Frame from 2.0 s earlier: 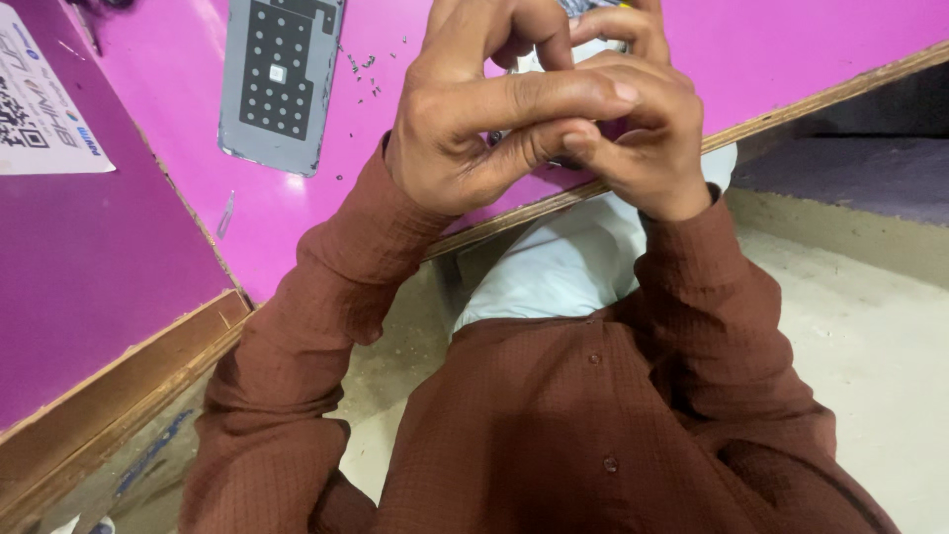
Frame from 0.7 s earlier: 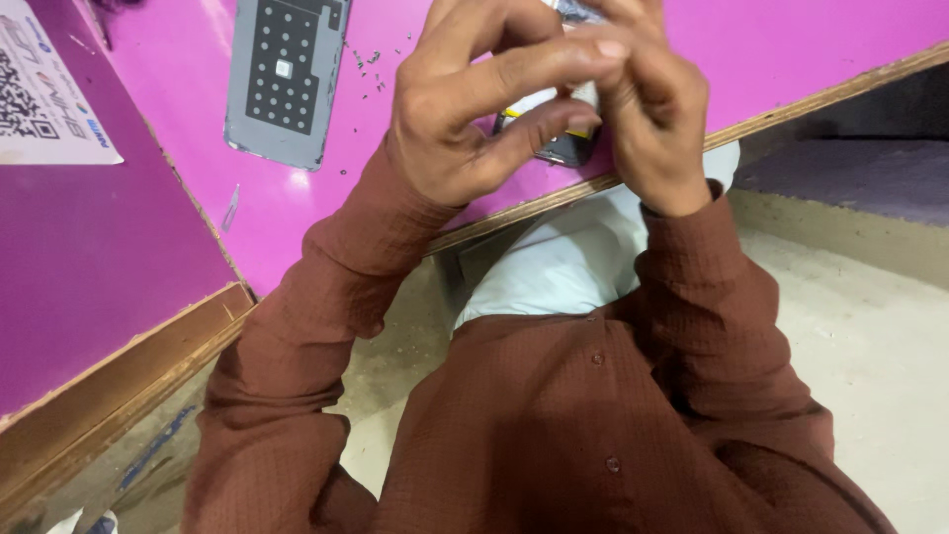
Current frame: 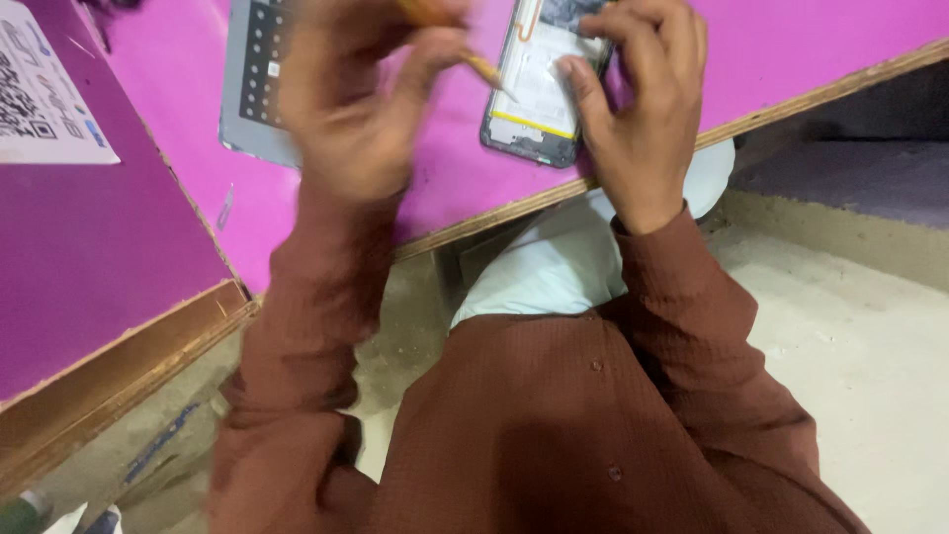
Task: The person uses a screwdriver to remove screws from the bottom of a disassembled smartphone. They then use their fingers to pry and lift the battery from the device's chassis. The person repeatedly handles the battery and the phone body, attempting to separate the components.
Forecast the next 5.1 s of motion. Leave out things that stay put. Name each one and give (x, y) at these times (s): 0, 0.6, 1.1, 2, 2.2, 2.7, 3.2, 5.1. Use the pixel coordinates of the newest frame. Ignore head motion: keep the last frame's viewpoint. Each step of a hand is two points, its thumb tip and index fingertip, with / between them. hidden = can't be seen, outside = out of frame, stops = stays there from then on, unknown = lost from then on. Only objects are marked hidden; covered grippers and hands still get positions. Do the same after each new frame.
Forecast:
gold precision screwdriver: (452, 37) (346, 179) (263, 140) (345, 99) (346, 98) (336, 102) (395, 93) (635, 15)
left hand: (440, 29)/outside (382, 175)/(343, 166) (301, 125)/(270, 114) (373, 73)/(350, 72) (376, 75)/(352, 73) (372, 66)/(348, 65) (393, 75)/(395, 55) unknown
right hand: (569, 62)/(594, 40) (515, 176)/(559, 62) (514, 178)/(541, 71) (506, 177)/(541, 77) (505, 176)/(542, 78) (511, 178)/(546, 77) (510, 176)/(544, 72) (638, 53)/(649, 37)

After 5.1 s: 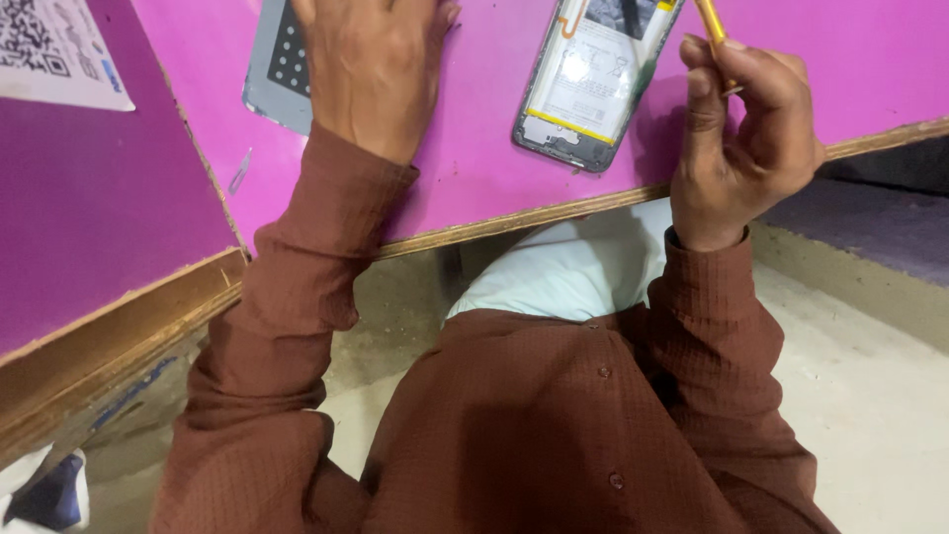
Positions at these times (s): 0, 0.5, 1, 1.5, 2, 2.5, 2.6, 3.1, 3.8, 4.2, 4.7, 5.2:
gold precision screwdriver: (710, 21) (699, 26) (703, 23) (693, 20) (691, 28) (693, 30) (693, 32) (687, 35) (692, 38) (641, 44) (645, 49) (637, 49)
right hand: (703, 64)/(721, 49) (689, 66)/(708, 50) (690, 57)/(710, 41) (688, 57)/(709, 41) (685, 59)/(707, 42) (683, 59)/(704, 42) (683, 58)/(703, 41) (677, 66)/(697, 50) (683, 63)/(702, 47) (639, 87)/(650, 65) (638, 86)/(650, 73) (623, 93)/(643, 78)

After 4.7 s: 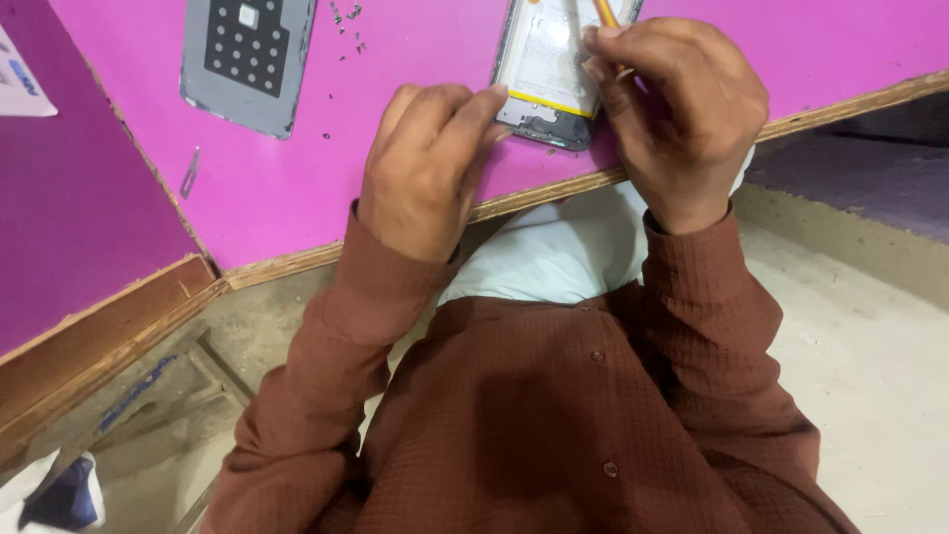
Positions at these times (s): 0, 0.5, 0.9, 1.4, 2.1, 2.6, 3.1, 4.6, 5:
gold precision screwdriver: (607, 15) (597, 16) (598, 17) (557, 41) (561, 36) (567, 35) (569, 35) (653, 8) (640, 2)
left hand: (498, 131)/(490, 86) (459, 95)/(443, 100) (475, 118)/(449, 80) (479, 118)/(451, 21) (482, 87)/(474, 38) (485, 132)/(464, 71) (486, 133)/(479, 111) (463, 111)/(446, 113) (485, 111)/(443, 45)
right hand: (603, 56)/(612, 41) (587, 65)/(605, 47) (592, 61)/(609, 41) (574, 88)/(584, 79) (578, 79)/(583, 70) (580, 77)/(588, 65) (583, 76)/(589, 68) (631, 59)/(648, 26) (608, 50)/(635, 19)

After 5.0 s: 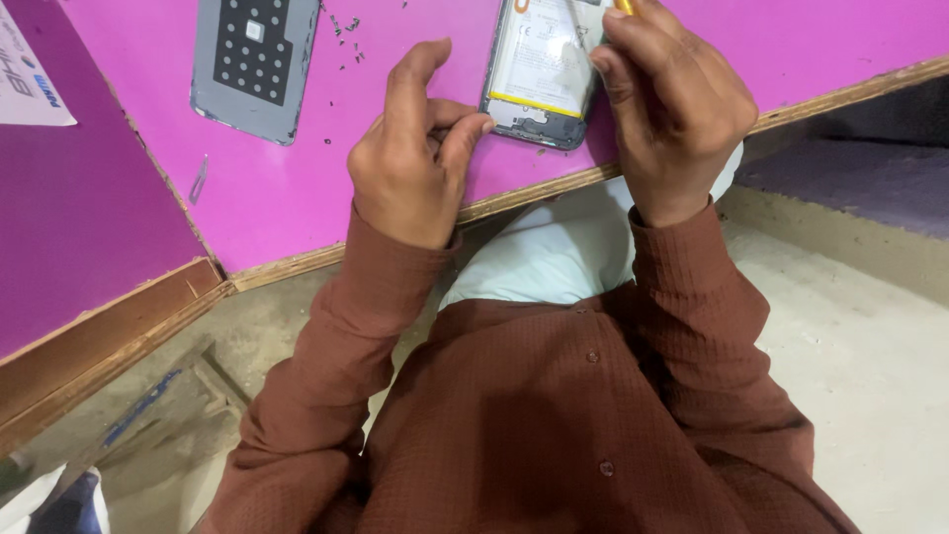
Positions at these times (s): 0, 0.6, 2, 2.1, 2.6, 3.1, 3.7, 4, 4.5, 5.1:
gold precision screwdriver: (623, 6) (603, 17) hidden hidden hidden hidden hidden hidden hidden hidden
left hand: (481, 112)/(439, 49) (490, 110)/outside (486, 143)/(510, 95) (487, 146)/(515, 98) (462, 123)/(500, 87) (477, 137)/(499, 91) (489, 152)/(535, 124) (481, 157)/(524, 122) (469, 117)/(459, 38) (468, 119)/(505, 81)
right hand: (595, 52)/(619, 21) (586, 57)/(603, 27) (592, 58)/(604, 36) (591, 55)/(603, 37) (593, 55)/(604, 37) (591, 57)/(599, 33) (589, 57)/(601, 33) (590, 53)/(603, 32) (595, 59)/(606, 34) (592, 60)/(604, 40)

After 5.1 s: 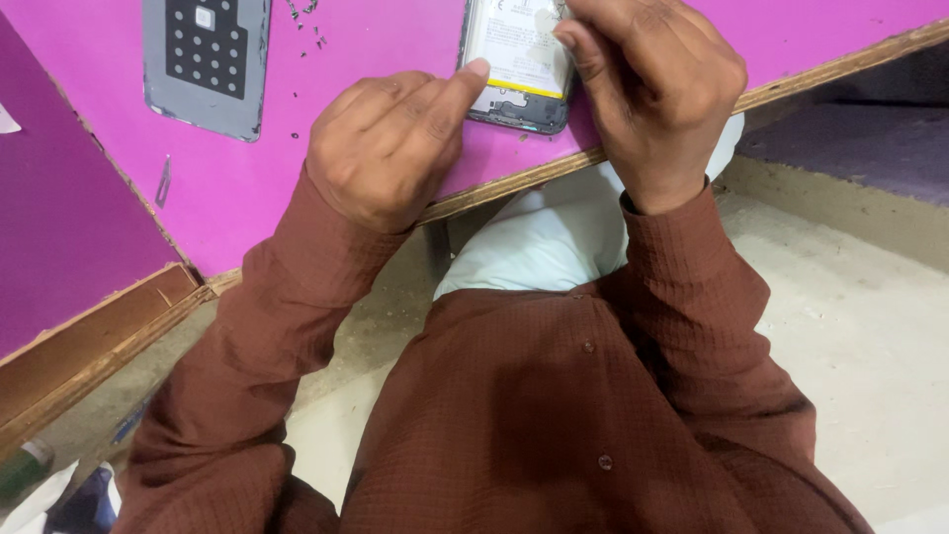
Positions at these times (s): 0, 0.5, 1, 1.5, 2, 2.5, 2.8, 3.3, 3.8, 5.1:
left hand: (439, 108)/(472, 65) (428, 100)/(460, 59) (430, 90)/(457, 54) (435, 96)/(459, 66) (426, 88)/(453, 51) (432, 100)/(447, 52) (426, 97)/(454, 58) (457, 119)/(511, 62) (426, 88)/(441, 56) (345, 124)/(302, 79)
right hand: (569, 38)/(580, 15) (569, 40)/(580, 19) (569, 37)/(581, 16) (573, 37)/(586, 16) (572, 32)/(586, 14) (571, 36)/(585, 21) (573, 39)/(585, 22) (571, 38)/(583, 24) (563, 34)/(582, 19) (500, 112)/(472, 101)

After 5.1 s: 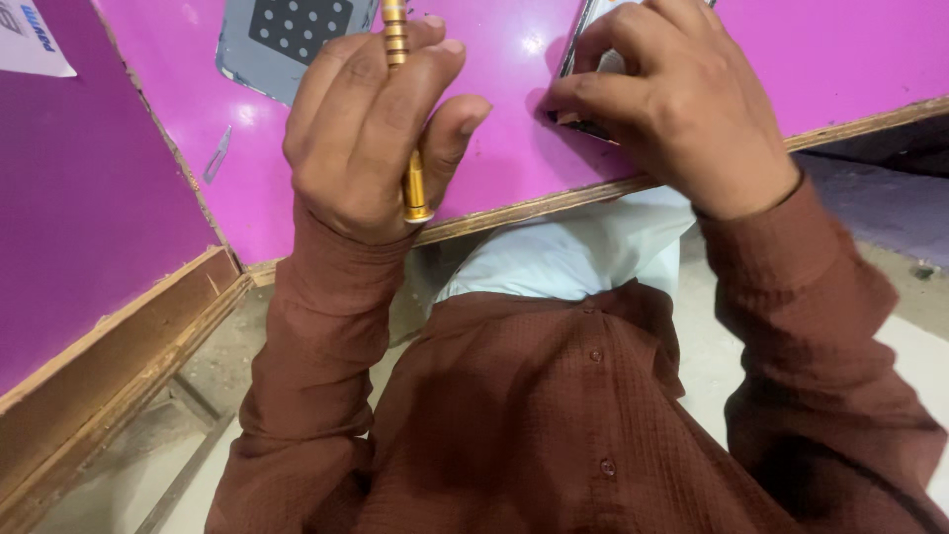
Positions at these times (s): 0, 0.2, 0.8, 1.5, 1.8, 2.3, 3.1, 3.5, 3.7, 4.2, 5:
gold precision screwdriver: (400, 82) (415, 84) (424, 73) (414, 60) (418, 62) (422, 73) (420, 77) (423, 82) (424, 81) (420, 84) (474, 62)
opened smartphone with exposed battery: (630, 37) (617, 56) (651, 19) (624, 18) (621, 18) (620, 22) (620, 16) (626, 20) (627, 21) (621, 24) (609, 13)
left hand: (481, 92)/(447, 43) (493, 100)/(461, 51) (498, 91)/(468, 51) (492, 81)/(451, 46) (493, 84)/(452, 50) (492, 91)/(458, 53) (494, 92)/(453, 62) (499, 93)/(457, 69) (502, 92)/(457, 66) (485, 96)/(456, 65) (505, 95)/(504, 51)
right hand: (586, 107)/(563, 93) (582, 110)/(554, 101) (573, 96)/(568, 73) (578, 107)/(609, 74) (544, 113)/(597, 61) (543, 112)/(596, 56) (543, 108)/(575, 52) (542, 104)/(579, 61) (540, 102)/(581, 60) (537, 103)/(570, 65) (637, 85)/(678, 78)

